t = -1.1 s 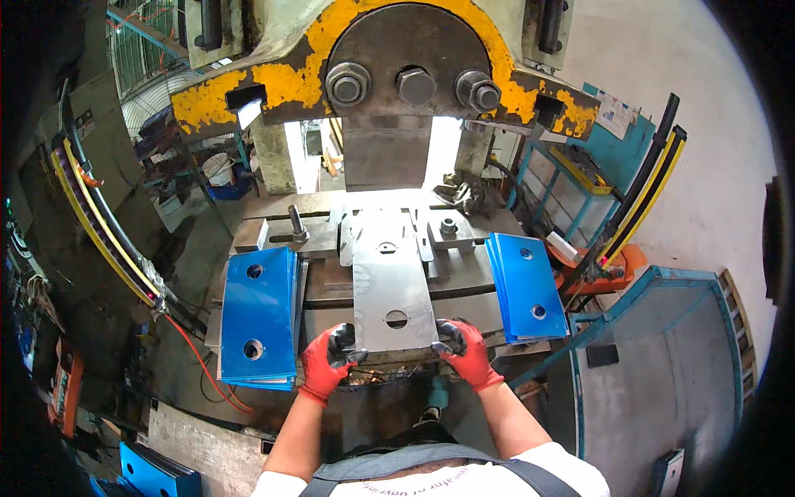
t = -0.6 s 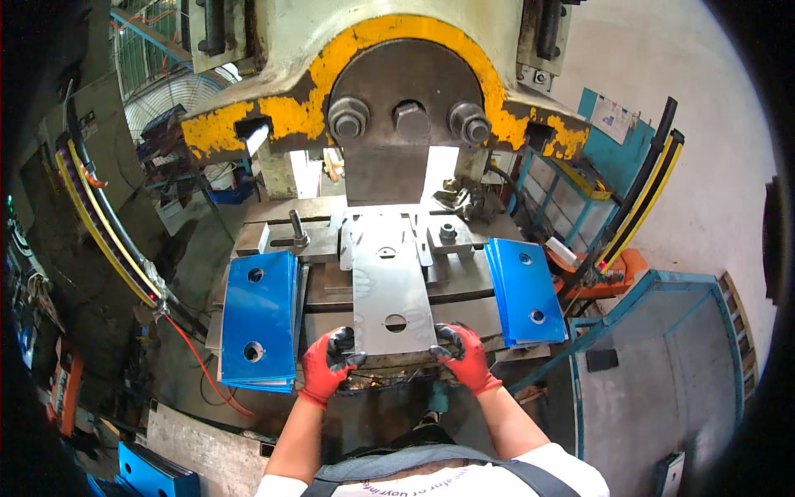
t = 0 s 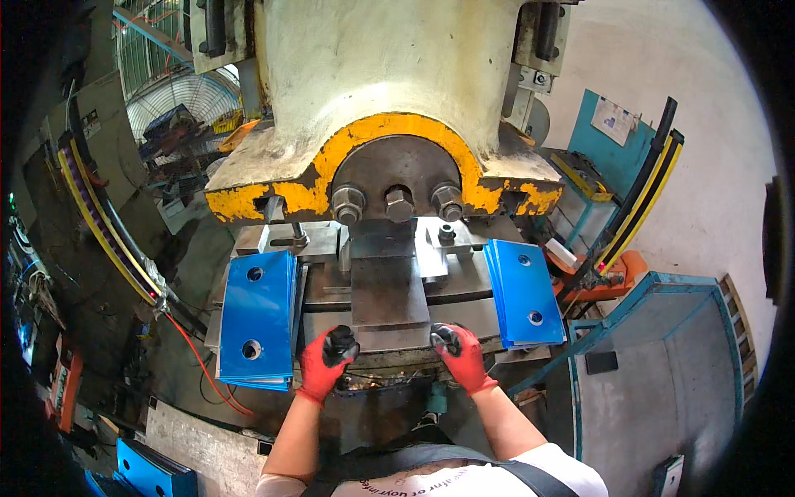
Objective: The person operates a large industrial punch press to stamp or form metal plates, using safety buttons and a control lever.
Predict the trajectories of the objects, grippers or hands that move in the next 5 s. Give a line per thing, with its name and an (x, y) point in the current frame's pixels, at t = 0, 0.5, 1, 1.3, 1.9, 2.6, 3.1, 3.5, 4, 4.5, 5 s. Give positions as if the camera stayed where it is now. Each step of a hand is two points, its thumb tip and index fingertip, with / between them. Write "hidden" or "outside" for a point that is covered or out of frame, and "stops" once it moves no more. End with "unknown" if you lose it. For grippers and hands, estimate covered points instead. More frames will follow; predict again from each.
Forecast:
silver metal plate with two holes: (390, 288) (389, 287) (391, 294) (422, 359) (403, 299) (388, 288) stops
left hand: (356, 361)/(338, 329) (362, 367)/(346, 332) (356, 353)/(362, 346) (324, 369)/(339, 361) (357, 357)/(368, 343) (345, 359)/(340, 333) (350, 367)/(346, 343) (352, 361)/(340, 336) stops
right hand: (434, 348)/(441, 328) (439, 343)/(441, 326) (444, 338)/(445, 320) (509, 301)/(472, 297) (461, 346)/(460, 330) (431, 351)/(435, 327) (433, 358)/(436, 331) (437, 353)/(444, 320) (436, 351)/(443, 325) stops

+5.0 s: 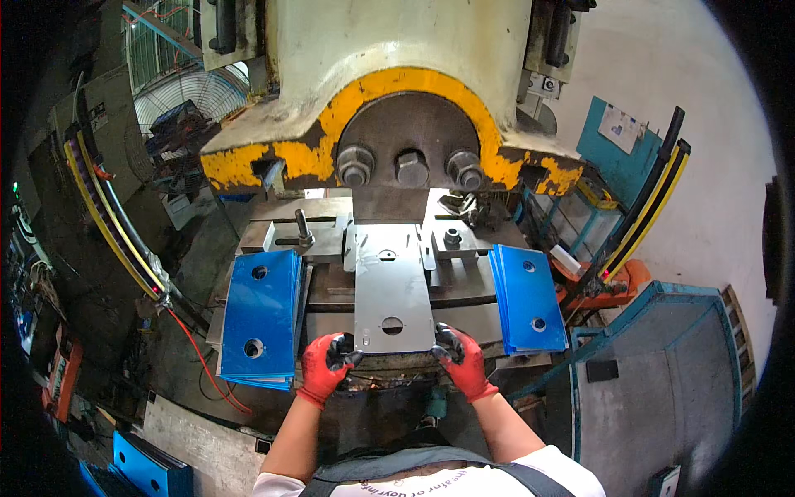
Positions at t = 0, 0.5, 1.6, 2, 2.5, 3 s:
silver metal plate with two holes: (391, 290) (390, 271) (347, 292) (257, 315) stops
left hand: (350, 361)/(343, 337) (356, 360)/(343, 335) (294, 359)/(293, 345) (220, 366)/(214, 349) (216, 367)/(193, 345) (343, 403)/(347, 369)
right hand: (438, 354)/(444, 330) (436, 351)/(443, 330) (438, 348)/(443, 327) (439, 348)/(445, 327) (546, 331)/(574, 325) (573, 327)/(579, 326)

